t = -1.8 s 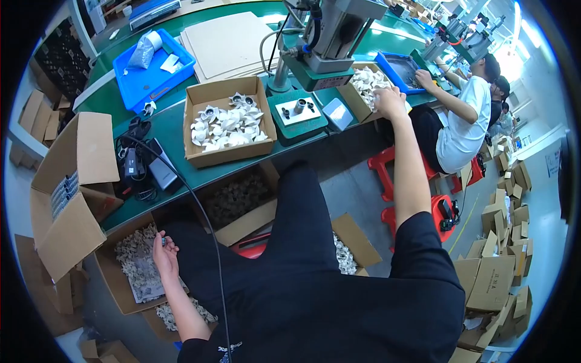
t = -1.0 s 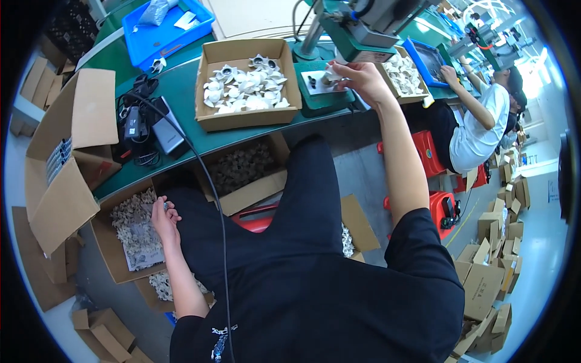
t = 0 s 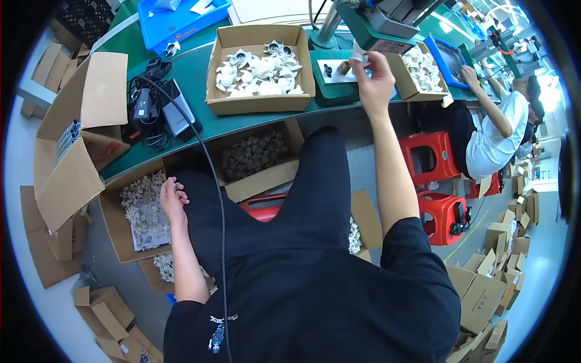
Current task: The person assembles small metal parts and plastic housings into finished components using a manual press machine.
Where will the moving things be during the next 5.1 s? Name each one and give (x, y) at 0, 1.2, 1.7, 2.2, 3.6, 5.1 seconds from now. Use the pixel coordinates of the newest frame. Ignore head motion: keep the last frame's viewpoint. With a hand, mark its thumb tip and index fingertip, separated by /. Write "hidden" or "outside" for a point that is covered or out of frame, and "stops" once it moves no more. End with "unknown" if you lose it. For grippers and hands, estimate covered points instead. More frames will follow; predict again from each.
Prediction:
white plastic housing: hidden hidden hidden hidden (377, 63) (340, 71)
small metal ring: hidden (337, 109) (343, 64) (342, 67) (342, 67) hidden
small metal ring: (175, 186) (237, 185) (177, 187) (174, 183) hidden (176, 176)
left hand: (170, 180)/(175, 179) (233, 170)/(246, 162) (173, 175)/(184, 170) (167, 171)/(179, 165) unknown
right hand: (353, 63)/(358, 57) (334, 116)/(338, 110) (343, 68)/(349, 64) (399, 75)/(399, 76) (380, 52)/(377, 49) (357, 61)/(358, 63)

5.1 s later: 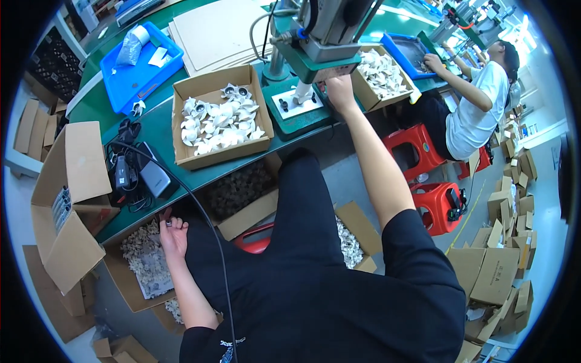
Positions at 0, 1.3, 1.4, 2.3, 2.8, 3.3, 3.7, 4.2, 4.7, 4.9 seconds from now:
white plastic housing: hidden hidden hidden hidden hidden hidden (378, 64) (311, 89) stops
small metal ring: (169, 223) (246, 218) (245, 212) (305, 93) (303, 94) (303, 94) (303, 94) (303, 94) hidden hidden
left hand: (163, 216)/(170, 207) (236, 210)/(252, 202) (234, 208)/(251, 200) (172, 226)/(172, 225) (170, 225)/(170, 225) stops
right hand: (318, 81)/(320, 82) (251, 224)/(246, 212) (250, 221)/(246, 209) (304, 100)/(310, 94) (368, 83)/(369, 79) (375, 89)/(374, 87) (375, 66)/(375, 63) (316, 79)/(309, 86) (307, 85)/(319, 96) (309, 82)/(317, 96)

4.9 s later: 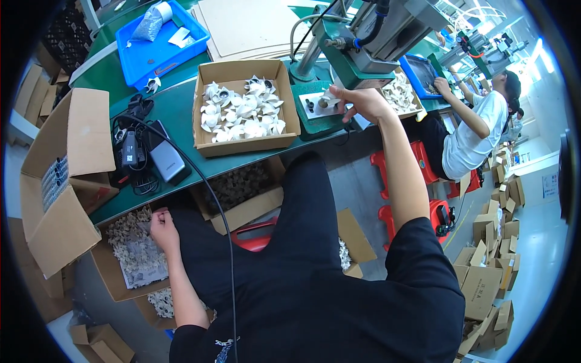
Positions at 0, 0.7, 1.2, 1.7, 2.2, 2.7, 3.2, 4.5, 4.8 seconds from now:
white plastic housing: (330, 96) (313, 98) (313, 98) (317, 98) (258, 120) hidden hidden hidden hidden
left hand: (164, 212)/(166, 211) (160, 214)/(160, 213) (159, 212)/(159, 212) (162, 209)/(162, 207) (210, 283)/(212, 291) (216, 295)/(223, 298) (227, 285)/(231, 295) (66, 177)/(69, 169) (90, 156)/(88, 151)
right hand: (331, 87)/(334, 102) (333, 73)/(330, 79) (325, 76)/(325, 73) (313, 102)/(319, 92) (253, 122)/(260, 103) (268, 155)/(269, 150) (296, 196)/(305, 175) (304, 175)/(308, 157) (301, 174)/(310, 158)

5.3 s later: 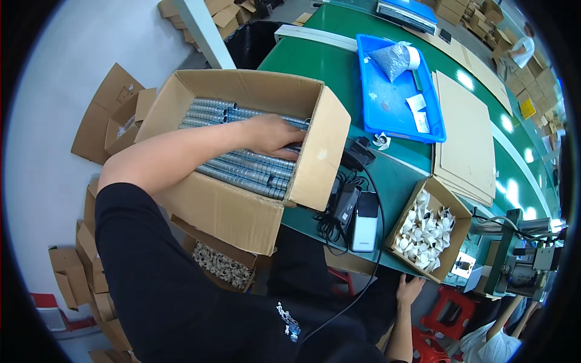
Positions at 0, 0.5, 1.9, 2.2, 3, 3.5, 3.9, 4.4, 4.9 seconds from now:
stack of metal rings: hidden hidden hidden (255, 123) (354, 273) (413, 309) (408, 312) (408, 306) (406, 320)
left hand: (296, 155)/(300, 141) (277, 148)/(284, 138) (275, 141)/(284, 131) (271, 121)/(279, 113) (373, 234)/(386, 249) (426, 281)/(421, 294) (424, 282)/(418, 293) (422, 284)/(418, 296) (411, 311)/(403, 316)
right hand: (404, 274)/(419, 267) (400, 274)/(409, 273) (399, 269)/(411, 263) (397, 268)/(410, 264) (391, 324)/(405, 314) (390, 327)/(446, 303) (385, 330)/(438, 302) (383, 321)/(432, 296) (410, 326)/(429, 307)

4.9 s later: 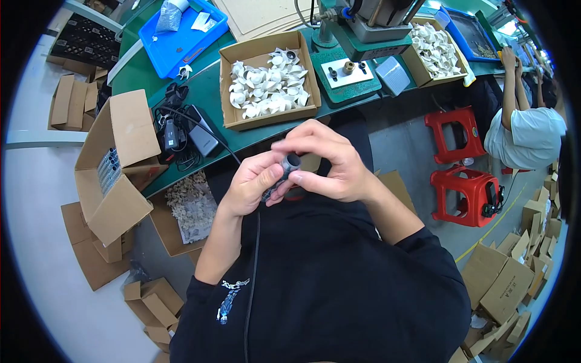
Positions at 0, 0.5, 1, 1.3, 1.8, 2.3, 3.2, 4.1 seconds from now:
stack of metal rings: (281, 175) (264, 174) (272, 189) (270, 187) (267, 184) (260, 178) (260, 179) (273, 181)
left hand: (272, 162)/(295, 173) (260, 144)/(291, 142) (278, 180)/(291, 140) (270, 189)/(292, 145) (273, 172)/(288, 140) (257, 147)/(287, 148) (253, 140)/(273, 157) (270, 148)/(296, 151)
right hand: (296, 178)/(283, 143) (305, 156)/(295, 141) (300, 184)/(284, 166) (305, 181)/(290, 162) (301, 171)/(286, 147) (303, 154)/(293, 135) (299, 158)/(292, 137) (296, 167)/(292, 143)

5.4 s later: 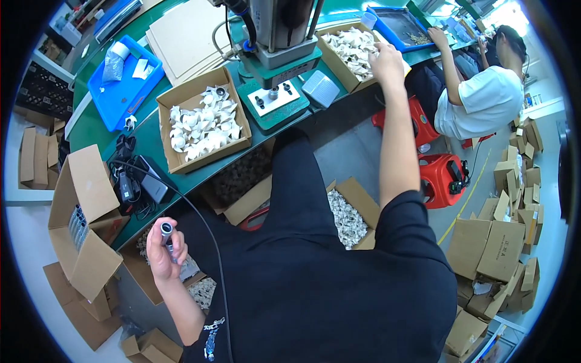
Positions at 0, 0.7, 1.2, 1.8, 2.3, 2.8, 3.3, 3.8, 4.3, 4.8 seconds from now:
white plastic housing: hidden (290, 71) (271, 83) (282, 81) (283, 82) (236, 109) (188, 143) stops
stack of metal rings: (169, 240) (180, 258) (174, 267) (184, 221) (194, 217) (237, 230) (233, 234) (196, 243) (175, 251) (175, 249)
small metal ring: hidden hidden hidden hidden hidden (243, 212) (256, 128) (267, 82) (277, 79) (277, 79)
left hand: (153, 227)/(173, 225) (168, 247)/(179, 243) (162, 258)/(173, 252) (175, 210)/(185, 206) (187, 207)/(198, 205) (229, 215)/(246, 216) (224, 218)/(239, 217) (185, 231)/(197, 227) (163, 244)/(172, 239) (163, 241)/(171, 236)
right hand: (372, 50)/(378, 45) (288, 76)/(291, 65) (280, 88)/(273, 79) (302, 75)/(299, 65) (283, 85)/(282, 73) (208, 166)/(198, 140) (255, 143)/(257, 131) (276, 75)/(285, 69) (346, 47)/(341, 41) (281, 71)/(280, 76)

